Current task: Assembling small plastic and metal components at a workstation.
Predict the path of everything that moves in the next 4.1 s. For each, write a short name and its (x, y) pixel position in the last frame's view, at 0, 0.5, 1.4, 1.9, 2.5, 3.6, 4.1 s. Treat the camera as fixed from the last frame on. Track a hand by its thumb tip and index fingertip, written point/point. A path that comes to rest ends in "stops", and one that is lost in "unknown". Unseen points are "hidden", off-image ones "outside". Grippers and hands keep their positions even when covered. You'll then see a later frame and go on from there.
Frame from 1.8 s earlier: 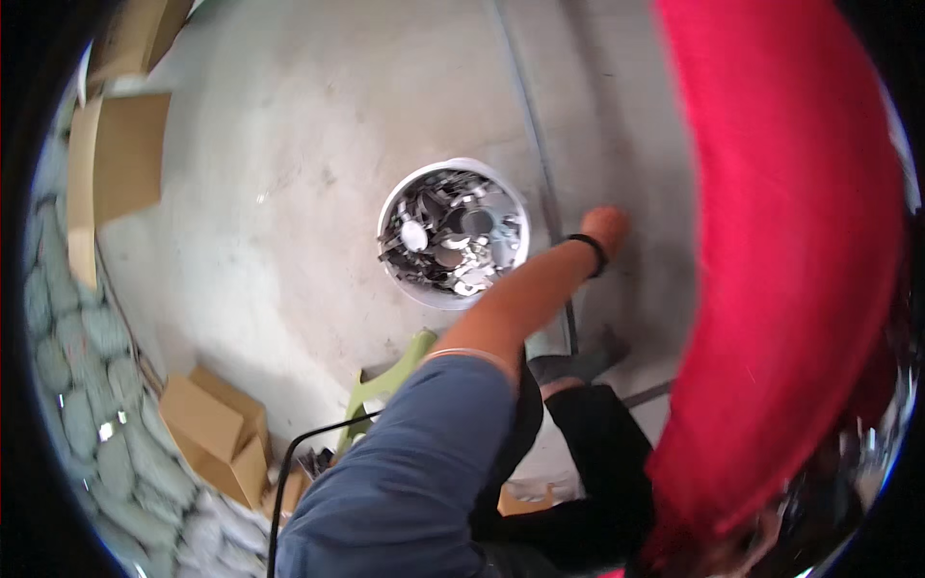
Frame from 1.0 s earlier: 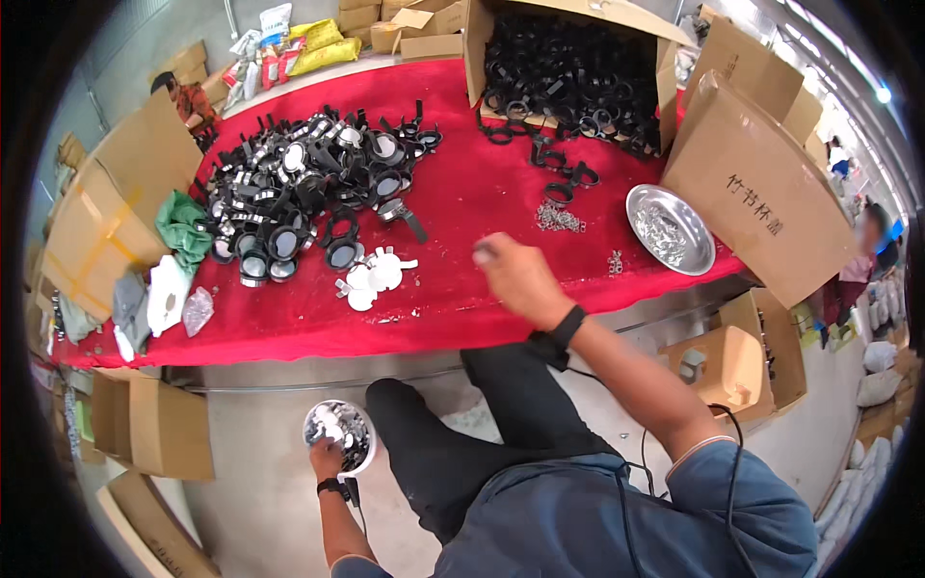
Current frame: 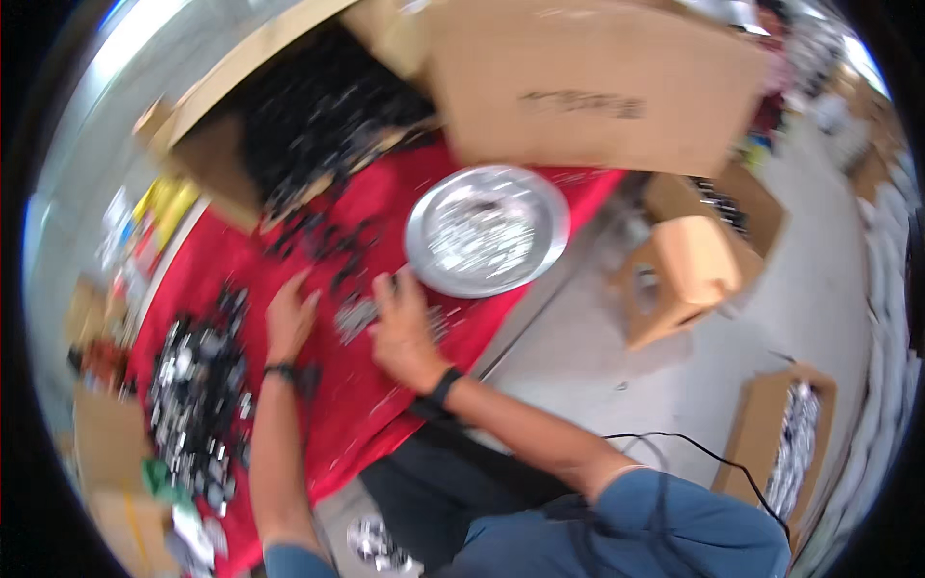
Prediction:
black and steel lid ring with strap: (344, 277) (370, 273) (298, 370) (332, 378) (333, 356) stops
round metal flap with tab: hidden hidden hidden hidden hidden (288, 442) (318, 414)
flat dark grey hand tool: (404, 305) (409, 271) stops
left hand: (326, 289)/(318, 263) (372, 276)/(361, 267) (273, 352)/(300, 361) (296, 410)/(288, 411) (256, 406)/(242, 381) (298, 448)/(272, 432) (311, 401)/(326, 410)
right hand: (392, 318)/(398, 274) (405, 362)/(393, 350) (377, 373)/(368, 348) (375, 388)/(370, 367) (361, 372)/(364, 354) (422, 344)/(419, 335) (347, 417)/(327, 394)

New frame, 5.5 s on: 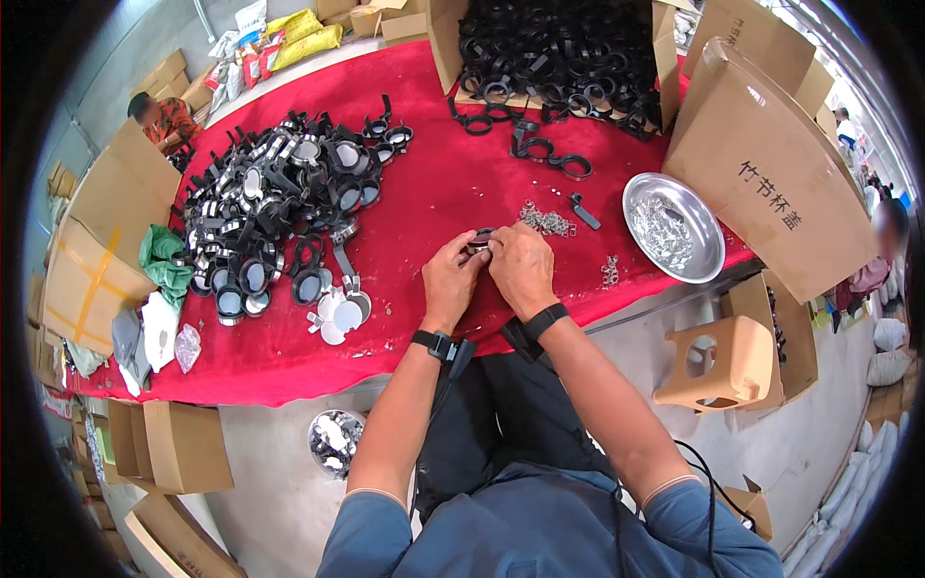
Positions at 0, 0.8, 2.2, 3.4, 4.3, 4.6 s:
left hand: (483, 252)/(471, 231) (480, 254)/(471, 236) (497, 277)/(487, 237) stops
right hand: (494, 241)/(496, 241) (491, 249)/(495, 247) (579, 227)/(579, 220) (586, 223)/(588, 219) (588, 222)/(592, 221) (584, 214)/(579, 209)

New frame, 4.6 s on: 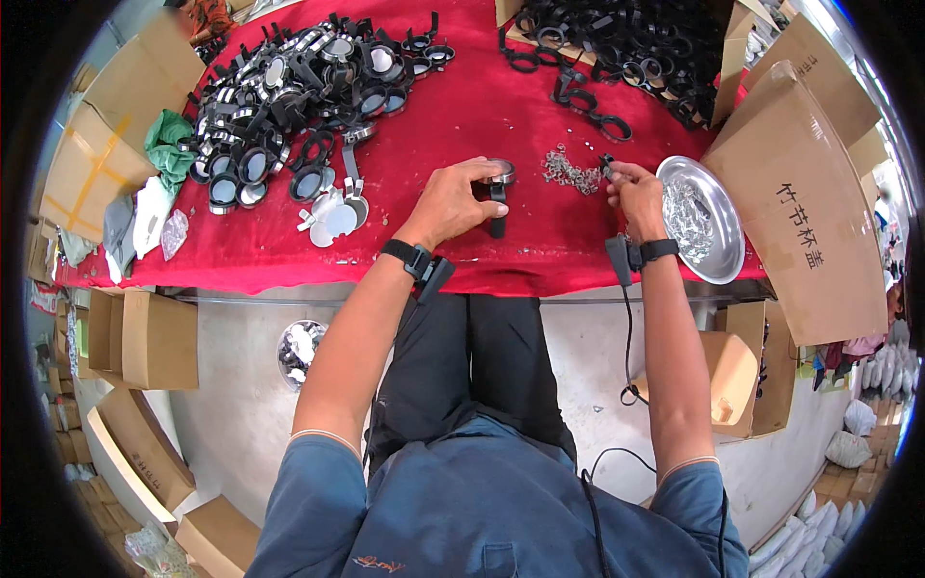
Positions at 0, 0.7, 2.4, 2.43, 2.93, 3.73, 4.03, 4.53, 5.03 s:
left hand: (501, 210)/(500, 169) (501, 210)/(501, 169) (500, 175)/(507, 169) (500, 176)/(506, 169) (498, 173)/(504, 162) (493, 176)/(506, 166) (490, 173)/(503, 162) (479, 181)/(492, 171) (480, 176)/(488, 164)
right hand: (612, 177)/(608, 171) (607, 161)/(605, 155) (513, 181)/(507, 171) (514, 181)/(508, 170) (515, 176)/(513, 165) (619, 226)/(620, 212) (690, 231)/(688, 224) (663, 229)/(663, 228) (675, 227)/(673, 218)

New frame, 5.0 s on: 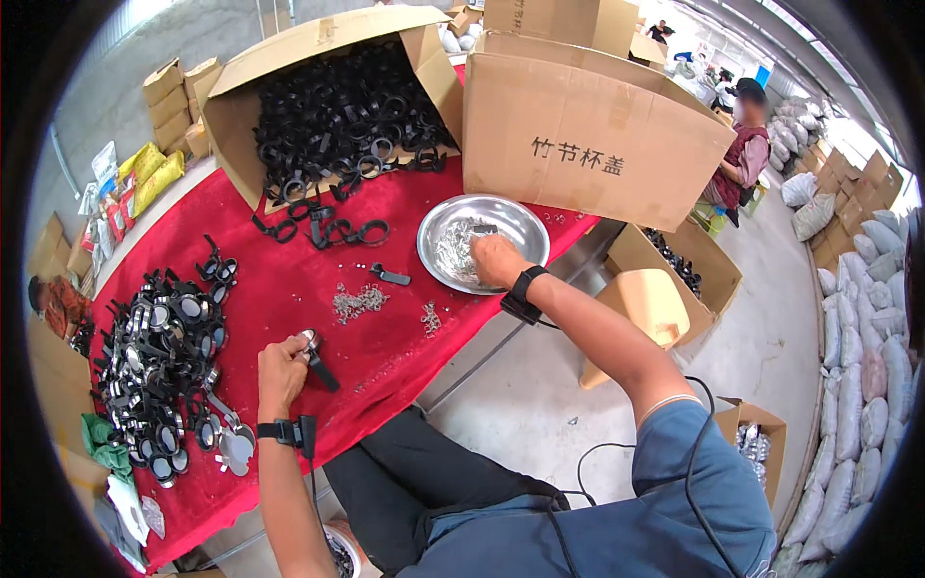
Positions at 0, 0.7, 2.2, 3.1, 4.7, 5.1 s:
black and steel lid ring with strap: (311, 347) (314, 347) (316, 350) (320, 347) (328, 335) (322, 347)
round metal flap with tab: (309, 337) (309, 336) (309, 338) (316, 336) (323, 321) (317, 333)
left hand: (303, 354)/(303, 340) (308, 355)/(308, 337) (307, 356)/(309, 340) (309, 354)/(313, 336) (317, 344)/(320, 325) (315, 351)/(313, 335)
right hand: (478, 260)/(472, 254) (329, 336)/(328, 341) (324, 337)/(318, 336) (328, 342)/(330, 341) (328, 331)/(332, 334) (326, 336)/(329, 342)

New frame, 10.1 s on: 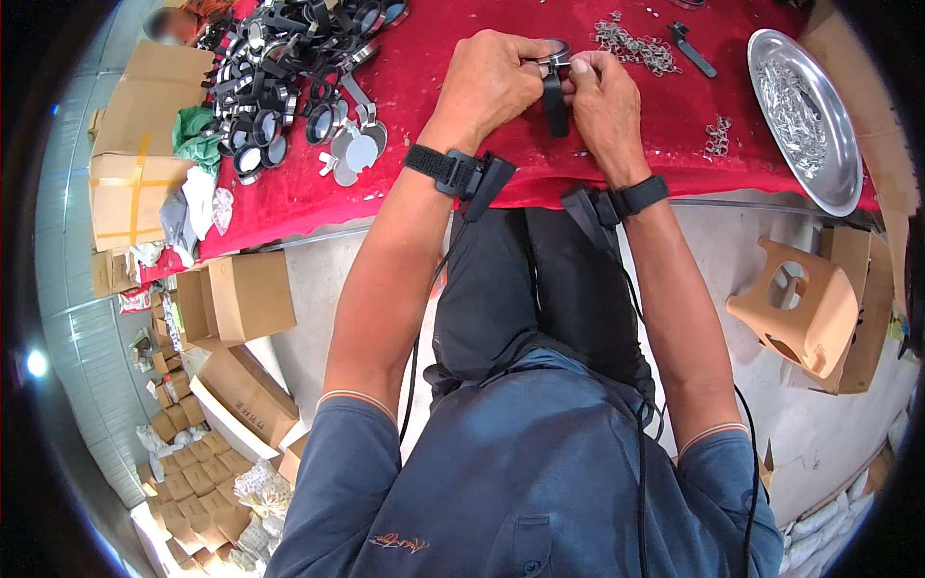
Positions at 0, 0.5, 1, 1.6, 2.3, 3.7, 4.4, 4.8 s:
right hand: (573, 59)/(570, 61) (572, 57)/(568, 61) (568, 52)/(569, 56) (562, 52)/(566, 54) (561, 56)/(561, 64) (619, 60)/(615, 38) (689, 69)/(693, 49) (696, 70)/(700, 58)

